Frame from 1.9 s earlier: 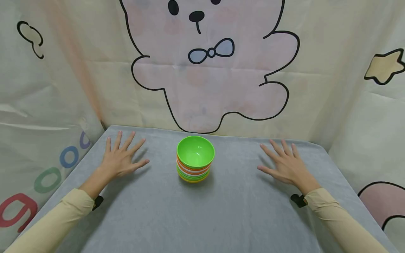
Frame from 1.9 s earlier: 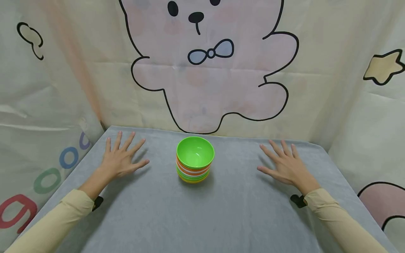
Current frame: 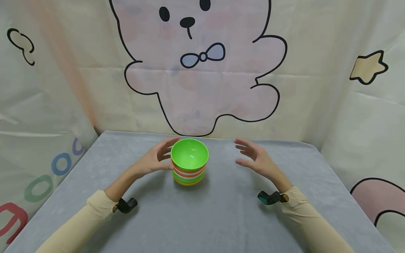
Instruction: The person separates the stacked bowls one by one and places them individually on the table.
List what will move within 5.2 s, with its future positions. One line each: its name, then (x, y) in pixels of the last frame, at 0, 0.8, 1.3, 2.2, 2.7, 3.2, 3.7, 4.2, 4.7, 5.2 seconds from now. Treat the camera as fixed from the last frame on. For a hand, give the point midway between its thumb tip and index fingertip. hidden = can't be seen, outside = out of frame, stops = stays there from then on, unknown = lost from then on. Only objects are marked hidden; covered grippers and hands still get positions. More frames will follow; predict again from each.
green plastic bowl: (190, 155) (190, 155) (190, 155) (189, 154) (190, 155) (189, 154) (189, 154) (189, 154) (193, 150) (210, 139)
left hand: (180, 152) (184, 155) (185, 155) (185, 155) (185, 156) (184, 156) (184, 155) (184, 154) (185, 154) (188, 154)
right hand: (239, 151) (216, 151) (204, 152) (195, 154) (195, 155) (198, 151) (196, 152) (193, 153) (196, 148) (214, 139)

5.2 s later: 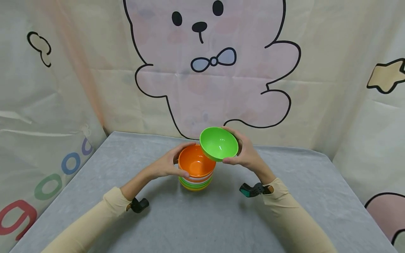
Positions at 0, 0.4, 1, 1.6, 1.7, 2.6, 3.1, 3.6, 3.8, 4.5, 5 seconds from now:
green plastic bowl: (219, 144) (235, 142) (240, 150) (236, 153) (235, 153) (228, 151) stops
right hand: (223, 144) (239, 142) (245, 150) (240, 154) (239, 154) (233, 150) (234, 150) (238, 150) (243, 149) (250, 149) (252, 151)

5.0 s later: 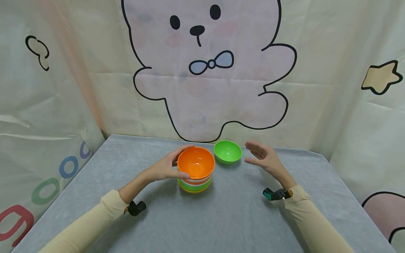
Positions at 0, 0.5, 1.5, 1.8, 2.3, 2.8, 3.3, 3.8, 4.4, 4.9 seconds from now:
orange plastic bowl: (196, 163) (196, 163) (196, 163) (196, 163) (196, 163) (196, 163) (196, 163) (196, 163) (197, 162) (201, 155)
right hand: (251, 152) (247, 153) (230, 155) (225, 156) (216, 158) (208, 158) (202, 161) (200, 162) (202, 160) (206, 154)

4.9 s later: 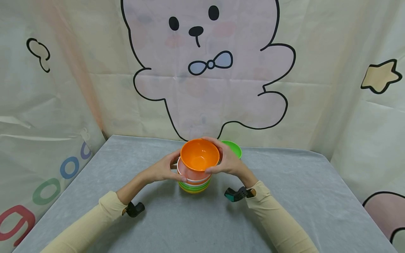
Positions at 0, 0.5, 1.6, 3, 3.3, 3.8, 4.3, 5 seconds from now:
orange plastic bowl: (200, 155) (216, 147) (242, 152) (264, 158) (263, 158) (260, 155) stops
right hand: (205, 154) (221, 146) (247, 152) (269, 157) (269, 156) stops

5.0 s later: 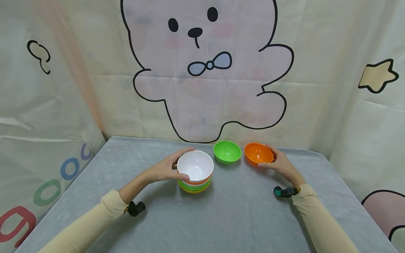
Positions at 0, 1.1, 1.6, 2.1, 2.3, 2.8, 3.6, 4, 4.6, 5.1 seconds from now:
right hand: (265, 154) (274, 151) (268, 148) (257, 150) (254, 150) (241, 152) (226, 156) (221, 157) (213, 160) (209, 161)

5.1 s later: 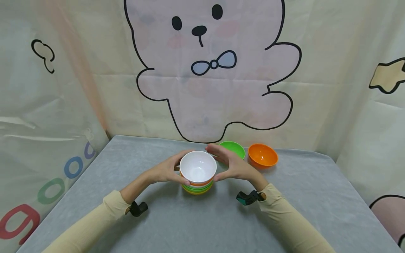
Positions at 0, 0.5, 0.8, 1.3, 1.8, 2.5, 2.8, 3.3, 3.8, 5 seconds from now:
white plastic bowl: (198, 167) (198, 167) (198, 167) (198, 167) (198, 167) (201, 164) (205, 160) (215, 155) (231, 152) (262, 157)
right hand: (212, 162) (206, 164) (204, 164) (203, 165) (202, 166) (205, 163) (208, 160) (219, 156) (235, 153) (267, 158)

